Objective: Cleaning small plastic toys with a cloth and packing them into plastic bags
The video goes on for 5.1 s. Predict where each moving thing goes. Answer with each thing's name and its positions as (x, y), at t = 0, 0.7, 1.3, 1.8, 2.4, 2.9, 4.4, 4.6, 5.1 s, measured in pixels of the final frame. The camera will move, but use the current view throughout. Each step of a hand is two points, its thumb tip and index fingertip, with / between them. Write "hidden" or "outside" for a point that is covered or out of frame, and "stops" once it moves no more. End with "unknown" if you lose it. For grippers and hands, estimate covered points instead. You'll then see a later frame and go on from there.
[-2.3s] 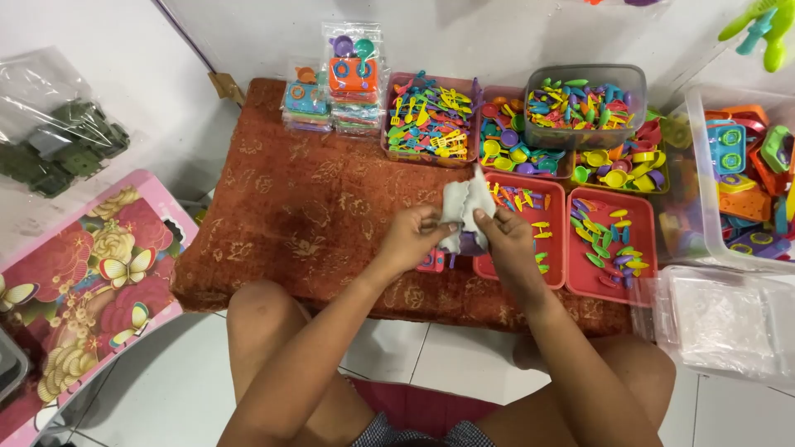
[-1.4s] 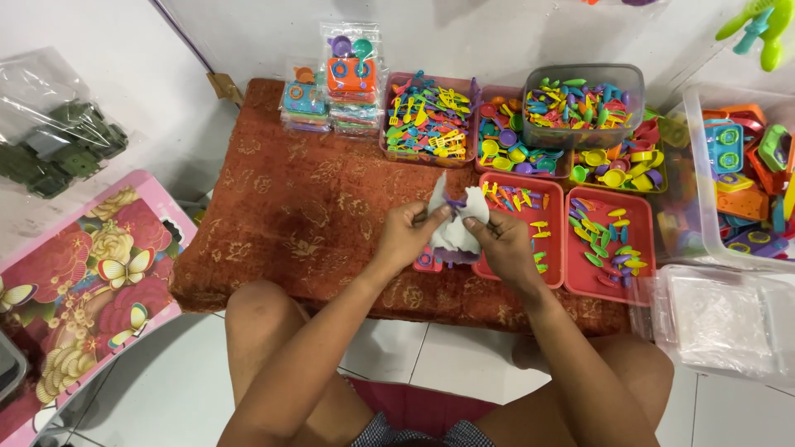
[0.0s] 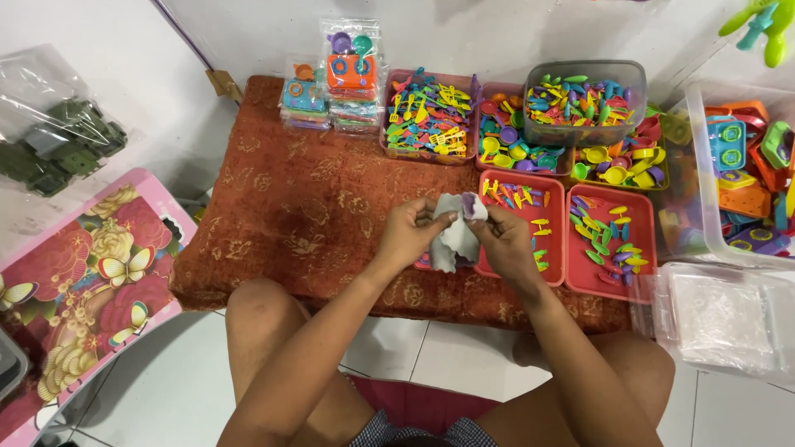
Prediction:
purple and white cloth: (455, 228) (459, 225) (444, 219) (400, 181) (417, 195) (425, 203) (441, 228) stops
purple toy utensil set: hidden hidden (469, 213) (472, 206) (465, 241) (465, 241) hidden hidden hidden
yellow toy vegetable pair: (586, 227) (586, 227) (586, 227) (586, 227) (586, 227) hidden (448, 235) (453, 232) (442, 238)
left hand: (452, 219)/(448, 213) (455, 240)/(453, 205) (450, 220)/(440, 200) (385, 171)/(391, 166) (396, 198)/(395, 177) (406, 202)/(416, 183) (442, 219)/(462, 223) (442, 213)/(461, 216) (438, 218)/(457, 219)
right hand: (473, 222)/(471, 220) (480, 221)/(475, 213) (469, 225)/(476, 206) (487, 210)/(492, 201) (610, 215)/(612, 210) (601, 225)/(599, 222) (458, 242)/(447, 241) (463, 241)/(454, 235) (452, 249)/(441, 245)

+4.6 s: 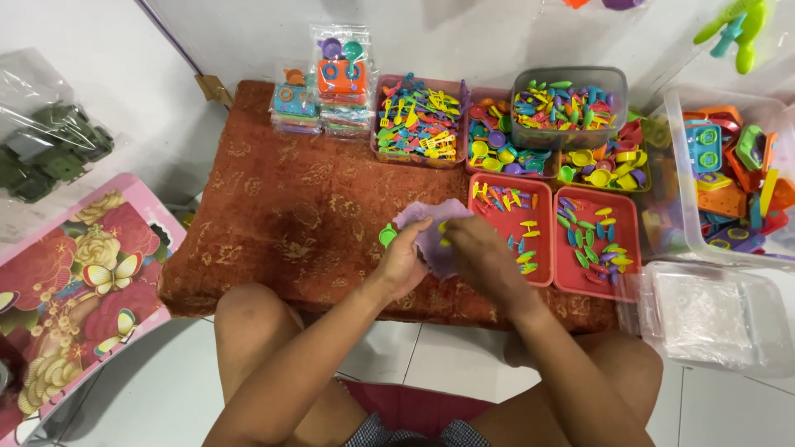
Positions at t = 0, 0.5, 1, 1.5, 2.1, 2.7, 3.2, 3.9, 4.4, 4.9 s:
left hand: (432, 216)/(450, 219) (428, 222)/(446, 222) (429, 222)/(446, 225) (430, 220)/(449, 223) (430, 211)/(442, 216) (443, 226)/(436, 227) (445, 220)/(437, 218) (450, 215)/(421, 226) (439, 218)/(424, 229) (435, 222)/(424, 231)
right hand: (453, 244)/(444, 238) (442, 252)/(432, 248) (454, 234)/(446, 231) (453, 239)/(445, 232) (467, 218)/(472, 203) (449, 230)/(457, 224) (450, 235)/(455, 224) (444, 235)/(438, 228) (445, 240)/(451, 240) (455, 235)/(449, 230)

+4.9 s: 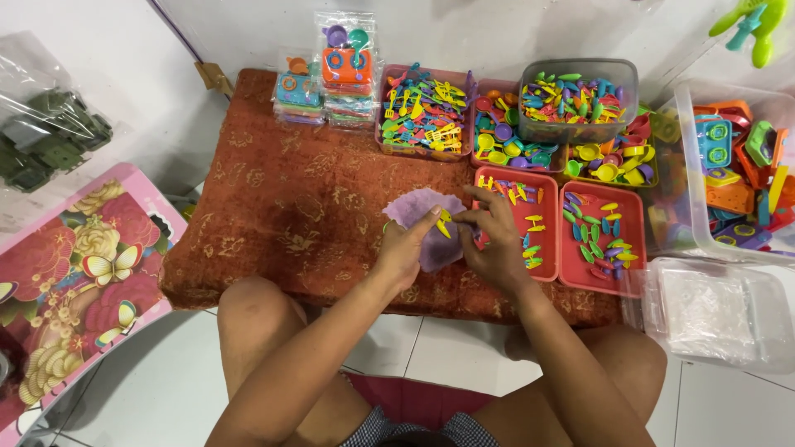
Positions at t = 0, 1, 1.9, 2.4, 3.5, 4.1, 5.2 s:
purple and white cloth: (427, 225) (420, 239) (426, 223) (426, 222) (427, 227) stops
yellow toy vegetable pair: (443, 223) (435, 245) (441, 231) (444, 237) (442, 229) (448, 235) (447, 237)
left hand: (440, 210)/(429, 219) (451, 236)/(439, 235) (440, 220)/(431, 212) (456, 225)/(446, 217) (438, 218)/(431, 218) (445, 225)/(435, 219) (446, 231)/(437, 215)
right hand: (461, 223)/(455, 218) (420, 288)/(441, 287) (458, 233)/(458, 229) (452, 230)/(456, 220) (454, 228)/(459, 211) (463, 230)/(473, 215) (452, 231)/(457, 221)

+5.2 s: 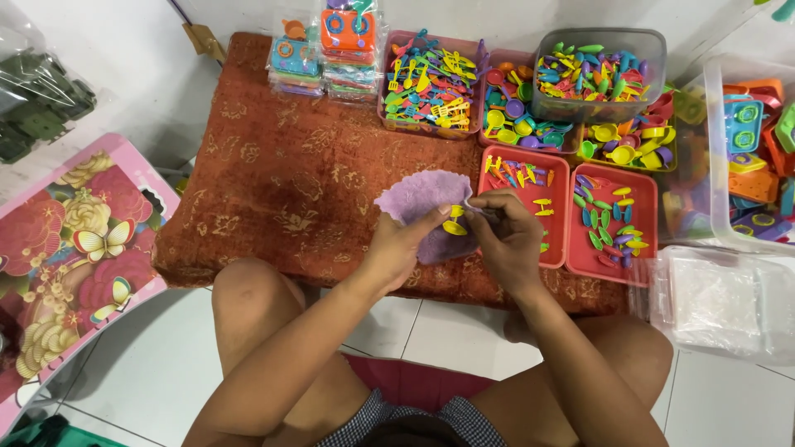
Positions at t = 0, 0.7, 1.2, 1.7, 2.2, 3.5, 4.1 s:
yellow toy vegetable pair: (455, 221) (434, 204) (437, 208) (438, 208) (441, 208) (446, 217) (447, 218)
small green toy vegetable: hidden (497, 211) (497, 211) (497, 211) (495, 207) (464, 209) (464, 209)
left hand: (453, 215)/(445, 196) (430, 190)/(419, 187) (434, 193)/(424, 191) (433, 195)/(424, 191) (437, 193)/(415, 196) (463, 201)/(438, 207) (464, 203)/(438, 210)
right hand: (460, 214)/(466, 204) (527, 202)/(520, 199) (505, 218)/(508, 212) (502, 216)/(502, 211) (490, 216)/(497, 209) (460, 213)/(465, 203) (459, 213)/(467, 205)

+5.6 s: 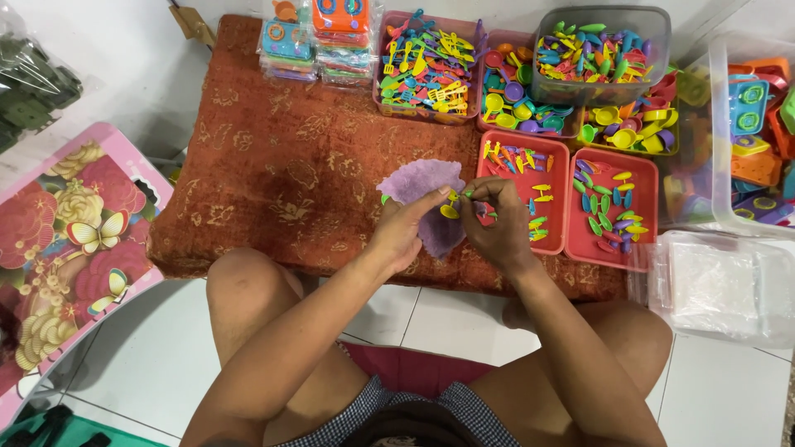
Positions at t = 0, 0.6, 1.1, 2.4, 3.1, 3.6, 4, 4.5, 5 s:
purple and white cloth: (427, 200) (427, 200) (409, 180) (405, 172) (408, 174) (410, 177) (410, 178) (412, 179) (415, 182)
yellow toy vegetable pair: (450, 205) (448, 202) (424, 179) (421, 175) (424, 177) (426, 179) stops
small green toy vegetable: (467, 194) (473, 191) (464, 236) (453, 261) (441, 273) (437, 276) stops
left hand: (459, 190)/(442, 192) (465, 176)/(427, 186) (423, 166)/(412, 163) (417, 164)/(404, 154) (419, 165)/(411, 159) (426, 167)/(413, 161) (427, 167)/(414, 163) (430, 168)/(419, 165) (429, 170)/(420, 165)
right hand: (464, 197)/(479, 194) (469, 192)/(485, 193) (468, 247)/(463, 231) (452, 273)/(446, 237) (439, 283)/(431, 264) (434, 286)/(447, 285) (431, 286)/(428, 273) (432, 284)/(444, 278) (428, 286)/(436, 277)

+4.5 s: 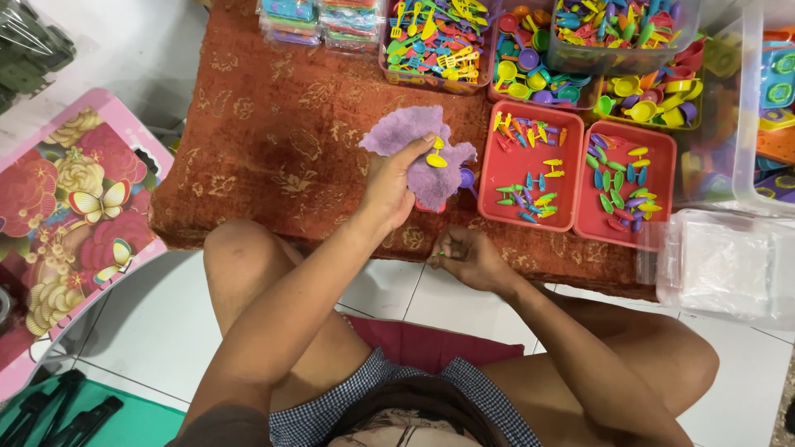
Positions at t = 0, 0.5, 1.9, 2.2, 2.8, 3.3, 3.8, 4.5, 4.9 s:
purple and white cloth: (417, 151) (421, 155) (447, 182) stops
yellow toy vegetable pair: (436, 154) (437, 156) (468, 199) (468, 200) (468, 196) stops
small green toy vegetable: (437, 260) (441, 256) (487, 189) (491, 191) (491, 188) hidden hidden hidden (493, 185)
left hand: (436, 139)/(424, 136) (436, 142)/(426, 136) (479, 192)/(466, 173) (480, 189)/(468, 168) (486, 178)/(460, 176) (490, 178)/(460, 179) (463, 183)/(466, 184) (493, 177)/(456, 177) (458, 177)/(465, 179)
right hand: (437, 262)/(449, 256) (433, 264)/(442, 255) (485, 193)/(495, 181) (483, 192)/(492, 181) (484, 190)/(494, 181) (483, 192)/(491, 183) (478, 195)/(483, 187) (478, 195)/(485, 188) (485, 185)/(496, 175)

